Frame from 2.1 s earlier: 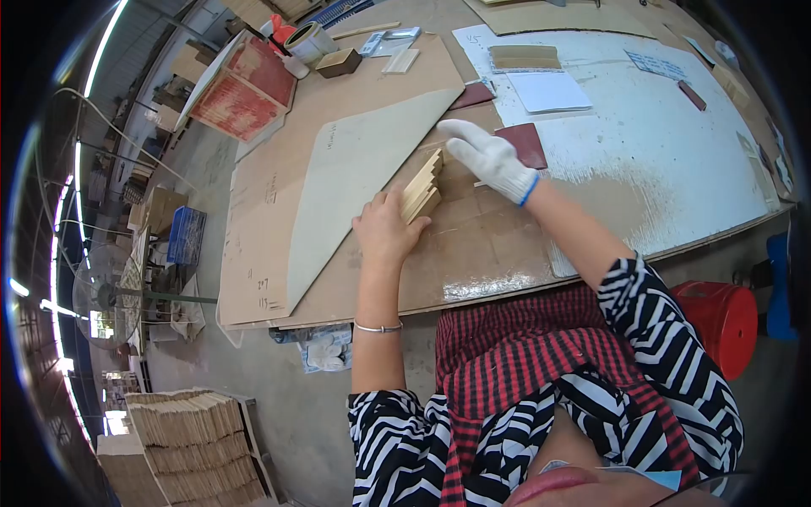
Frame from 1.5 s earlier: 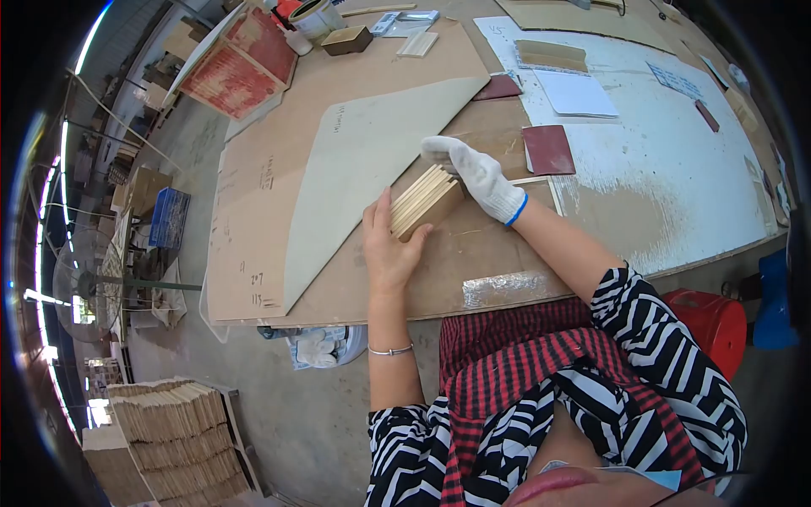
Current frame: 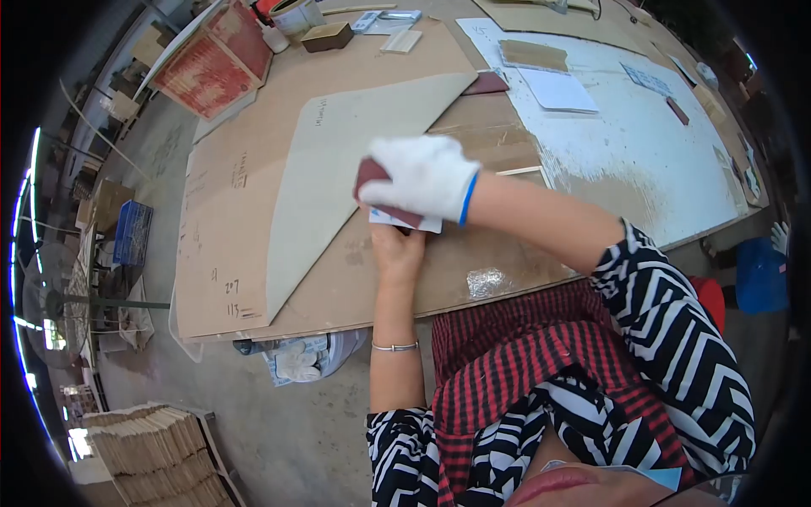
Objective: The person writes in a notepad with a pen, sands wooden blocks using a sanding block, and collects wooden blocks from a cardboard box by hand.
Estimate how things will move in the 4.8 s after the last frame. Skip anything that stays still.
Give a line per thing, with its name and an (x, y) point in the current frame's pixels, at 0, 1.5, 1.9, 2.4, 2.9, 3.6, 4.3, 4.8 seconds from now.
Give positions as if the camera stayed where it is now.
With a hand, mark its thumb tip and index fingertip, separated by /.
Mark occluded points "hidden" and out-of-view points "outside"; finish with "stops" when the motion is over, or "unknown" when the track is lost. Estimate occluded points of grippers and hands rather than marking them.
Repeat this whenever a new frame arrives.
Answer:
stack of thin wooden blocks: hidden (319, 233) (218, 190) (233, 163) (246, 144) (245, 143) (241, 147) (244, 138)
dark red sanding block: (393, 196) (478, 150) (469, 178) (468, 176) (467, 175) (466, 175) (471, 177) (472, 172)
left hand: (425, 213)/(356, 181) (315, 253)/(296, 246) (218, 195)/(206, 205) (237, 174)/(216, 173) (235, 142)/(235, 154) (258, 136)/(227, 146) (252, 134)/(249, 145) (251, 126)/(234, 136)
right hand: (369, 194)/(381, 162) (465, 118)/(463, 109) (459, 164)/(460, 142) (460, 165)/(459, 141) (463, 166)/(460, 142) (465, 166)/(459, 140) (459, 164)/(465, 150) (457, 160)/(460, 144)

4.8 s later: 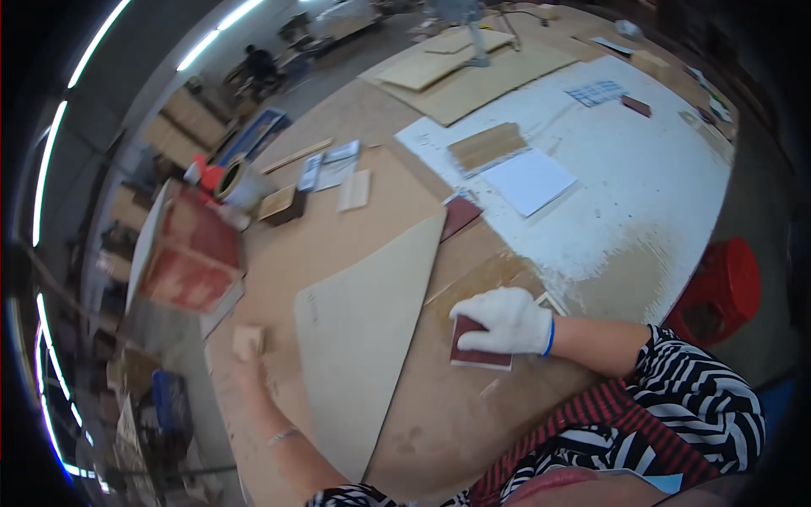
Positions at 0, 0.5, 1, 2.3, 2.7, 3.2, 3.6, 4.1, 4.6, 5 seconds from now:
dark red sanding block: (482, 342) (479, 330) (434, 273) hidden hidden hidden hidden hidden hidden hidden
left hand: (253, 339)/(241, 346) (436, 451)/(424, 445) (439, 456)/(426, 448) outside unknown
right hand: (464, 344)/(460, 319) (500, 352)/(479, 327) (454, 292)/(438, 270) outside/(280, 494) outside/(287, 494) outside/(276, 489) (201, 492)/(195, 479) (180, 449)/(181, 439) (143, 381)/(146, 374) (136, 338)/(140, 332)

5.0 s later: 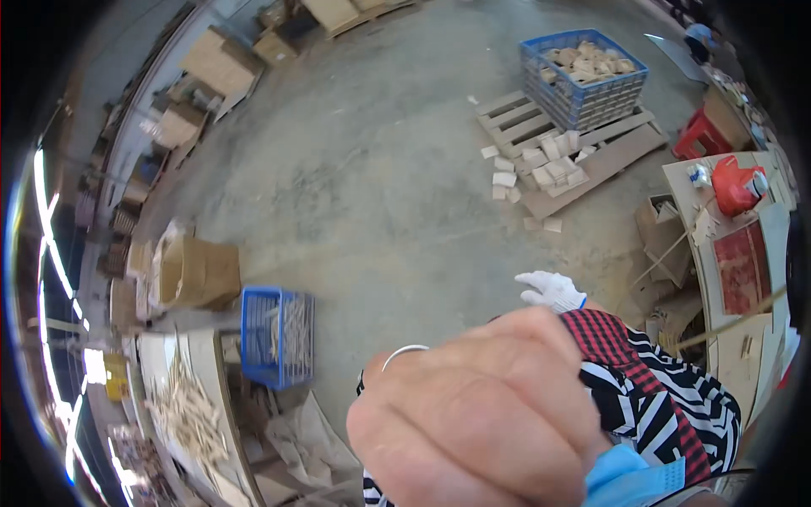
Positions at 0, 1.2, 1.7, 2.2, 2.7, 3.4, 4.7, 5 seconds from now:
right hand: (524, 297)/(520, 278) (449, 76)/(452, 77) (441, 34)/(444, 36) (434, 4)/(439, 6) outside outside outside outside

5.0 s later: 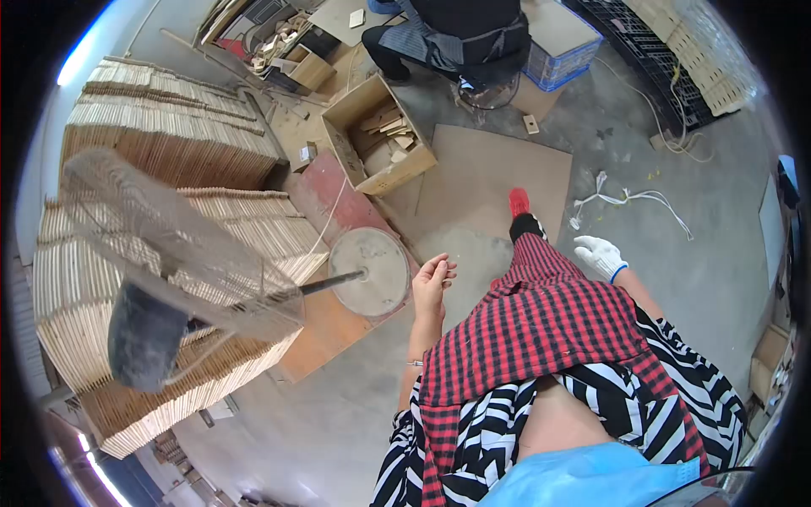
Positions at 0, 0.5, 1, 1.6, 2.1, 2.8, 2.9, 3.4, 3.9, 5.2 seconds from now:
bunch of flat wooden blocks: (388, 128) (388, 128) (388, 128) (390, 130) (399, 132) stops
single flat wooden block: (398, 157) (398, 157) (398, 157) (398, 157) (400, 159) (410, 143) (409, 135) hidden hidden hidden
left hand: (441, 260)/(445, 254) (403, 191)/(406, 192) (372, 165)/(376, 167) (401, 162)/(394, 174) (408, 161)/(395, 172) (406, 140)/(410, 150) (403, 135)/(408, 144) (393, 127)/(396, 141) (381, 126)/(391, 136) (383, 146)/(394, 136)
right hand: (578, 250)/(577, 243) (508, 122)/(508, 123) (415, 106)/(420, 106) (365, 132)/(367, 121) (365, 133)/(364, 123) (387, 118)/(384, 106) stops

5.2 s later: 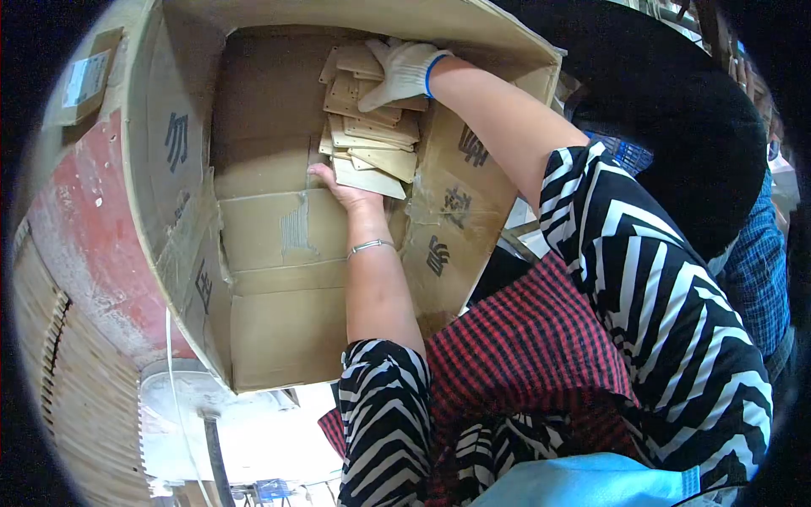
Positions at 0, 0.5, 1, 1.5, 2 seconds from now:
bunch of flat wooden blocks: (370, 123) (368, 130) (365, 142) (356, 166) (337, 191)
left hand: (301, 170)/(336, 131) (298, 172)/(332, 135) (292, 162)/(335, 121) (288, 172)/(326, 138) (267, 195)/(305, 160)
right hand: (368, 111)/(375, 43) (361, 118)/(364, 58) (342, 131)/(362, 94) (329, 142)/(348, 118) (319, 172)/(334, 142)

